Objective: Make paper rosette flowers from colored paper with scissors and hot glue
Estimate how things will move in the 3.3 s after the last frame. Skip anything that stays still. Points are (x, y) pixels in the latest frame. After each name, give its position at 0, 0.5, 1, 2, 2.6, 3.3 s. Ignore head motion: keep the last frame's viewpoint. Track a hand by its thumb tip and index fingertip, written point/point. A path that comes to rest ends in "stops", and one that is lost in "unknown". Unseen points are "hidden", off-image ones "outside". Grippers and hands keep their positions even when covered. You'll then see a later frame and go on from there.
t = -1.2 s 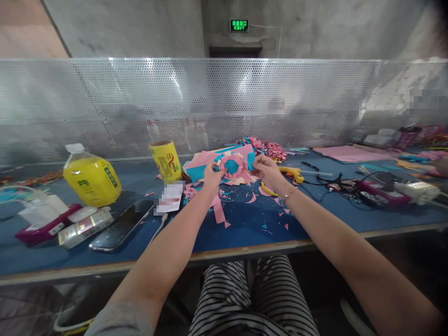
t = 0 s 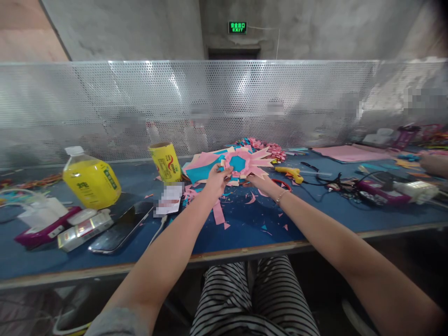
right hand: (241, 178)/(240, 174) (243, 178)/(239, 171) (244, 173)/(244, 171) (246, 174)/(249, 170) (247, 174)/(251, 167) (246, 173)/(252, 167)

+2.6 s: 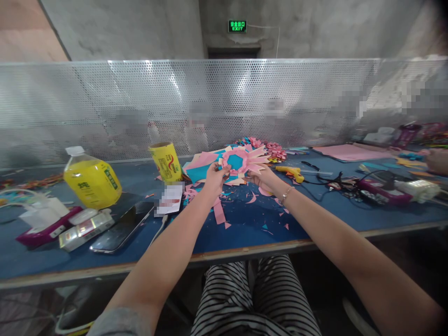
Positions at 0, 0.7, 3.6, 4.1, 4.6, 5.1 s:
pink and blue paper rosette: (236, 162) (235, 161) (226, 169) (226, 168) (229, 167) (232, 157)
right hand: (248, 173)/(252, 166) (247, 172)/(252, 166) (238, 181)/(230, 175) (239, 183)/(230, 175) (242, 173)/(241, 163) (246, 169)/(249, 166)

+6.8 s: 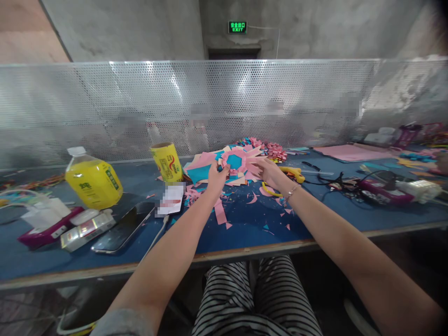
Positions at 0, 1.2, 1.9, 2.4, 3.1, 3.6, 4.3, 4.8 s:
pink and blue paper rosette: (235, 162) (237, 160) (237, 163) (239, 170) (242, 170) (243, 170) (241, 187) (244, 188)
right hand: (254, 160)/(257, 162) (257, 162)/(255, 161) (254, 163)/(253, 164) (250, 172)/(246, 163) (251, 164)/(250, 162) (252, 166)/(250, 164) (249, 180)/(248, 177) (257, 181)/(252, 180)

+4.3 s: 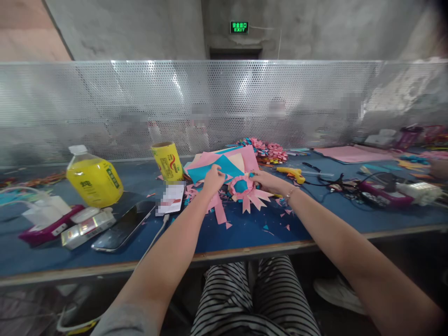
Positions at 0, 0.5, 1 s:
left hand: (223, 175)/(222, 170) (220, 183)/(223, 185) (224, 188)/(226, 186)

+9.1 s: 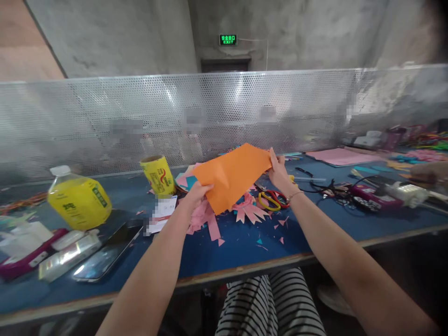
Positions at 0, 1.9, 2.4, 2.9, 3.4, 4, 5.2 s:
orange paper sheet: (231, 175) (212, 153) (215, 153) (214, 152) (210, 149) (217, 152) (215, 150)
yellow-handled scissors: (268, 200) hidden (270, 169) stops
left hand: (217, 186)/(215, 178) (195, 177)/(188, 171) (196, 176)/(190, 170) (192, 175)/(190, 170) stops

